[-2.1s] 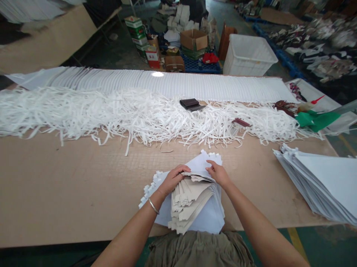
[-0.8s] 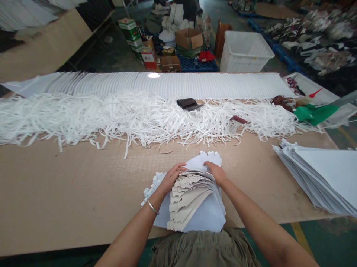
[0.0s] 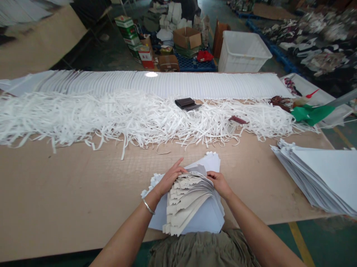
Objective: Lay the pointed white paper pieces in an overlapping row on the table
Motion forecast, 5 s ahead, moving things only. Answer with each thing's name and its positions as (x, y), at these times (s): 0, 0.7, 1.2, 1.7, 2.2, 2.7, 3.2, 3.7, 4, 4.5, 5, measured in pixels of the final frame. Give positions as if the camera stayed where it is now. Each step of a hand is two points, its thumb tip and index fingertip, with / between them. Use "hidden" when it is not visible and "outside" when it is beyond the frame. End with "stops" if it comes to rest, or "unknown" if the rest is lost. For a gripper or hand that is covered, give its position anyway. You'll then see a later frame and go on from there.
left hand: (181, 174)/(188, 175) (188, 168)/(193, 173) (190, 165)/(194, 173) (192, 171)/(196, 173) (191, 172)/(195, 168) (191, 173)/(195, 171) (190, 174)/(195, 172) (197, 170)/(198, 175) (197, 173)/(199, 173) (197, 173)/(202, 174) (196, 174)/(201, 170)
right hand: (205, 175)/(206, 180) (216, 173)/(215, 166) (210, 174)/(209, 170) (212, 173)/(211, 167) unknown

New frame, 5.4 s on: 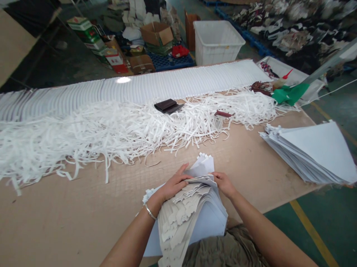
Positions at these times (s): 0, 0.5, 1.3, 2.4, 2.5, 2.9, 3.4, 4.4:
left hand: (189, 183)/(194, 180) (188, 185)/(192, 173) (189, 187)/(196, 181) stops
right hand: (209, 175)/(209, 180) (212, 175)/(212, 176) (207, 168)/(207, 174) (199, 169)/(203, 171) (200, 170)/(202, 172) (202, 172)/(200, 169) (217, 166)/(217, 163) (211, 200)/(210, 196)

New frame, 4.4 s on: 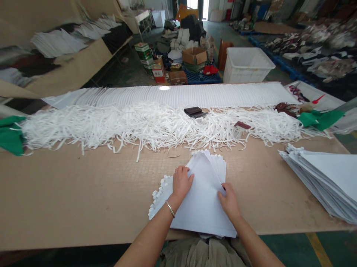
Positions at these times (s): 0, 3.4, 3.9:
stack of pointed white paper pieces: (200, 199) (196, 188) (196, 188)
left hand: (191, 175)/(190, 171) outside outside

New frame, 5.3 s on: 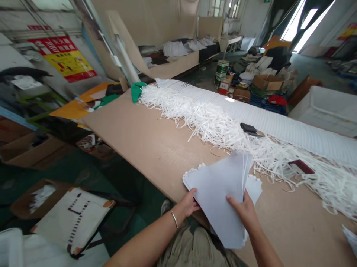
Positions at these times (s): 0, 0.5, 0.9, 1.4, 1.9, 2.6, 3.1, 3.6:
stack of pointed white paper pieces: (220, 194) (155, 170) (153, 157) (154, 142) (157, 133) (143, 139) (146, 144) (147, 141)
left hand: (196, 190)/(201, 194) (105, 169)/(128, 153) (119, 147)/(124, 146) (129, 128)/(131, 121) (130, 119)/(134, 115) (122, 123)/(129, 117) (124, 128)/(127, 124) (126, 126)/(129, 124)
right hand: (228, 196)/(233, 188) (133, 170)/(142, 154) unknown

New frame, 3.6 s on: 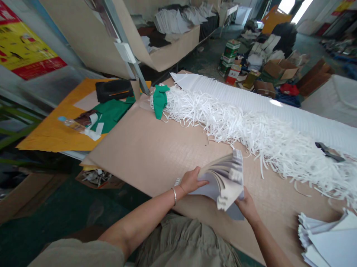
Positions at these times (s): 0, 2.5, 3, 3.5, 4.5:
stack of pointed white paper pieces: (219, 184) (116, 132) (118, 132) (115, 131) (113, 131)
left hand: (208, 183)/(201, 172) (83, 137)/(90, 141) (90, 142)/(95, 145) (89, 140)/(92, 145) (89, 141)/(89, 146)
right hand: (231, 195)/(235, 186) (121, 111)/(127, 115) (123, 111)/(129, 114) (119, 111)/(125, 113) (110, 131)/(108, 122)

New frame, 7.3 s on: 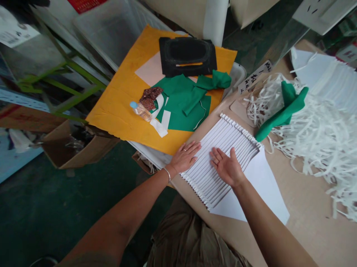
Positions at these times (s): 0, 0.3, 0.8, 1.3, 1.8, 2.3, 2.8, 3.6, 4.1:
stack of pointed white paper pieces: (230, 169) (233, 170) (232, 170) (233, 171) (236, 177) (245, 183) (255, 195) (257, 197) (259, 197)
left hand: (197, 158)/(202, 147) (197, 159)/(202, 147) (201, 159)/(208, 151) (204, 164)/(211, 154) (219, 175)/(226, 164) (233, 188)/(241, 177) (234, 185)/(242, 175) (233, 186)/(242, 179) (235, 191)/(244, 181)
right hand: (232, 147)/(215, 146) (228, 143)/(212, 142) (207, 158)/(212, 145) (220, 171)/(229, 156) (240, 186)/(249, 172) (260, 204)/(272, 191) (260, 205)/(269, 191) (247, 200)/(252, 184) (250, 203)/(258, 189)

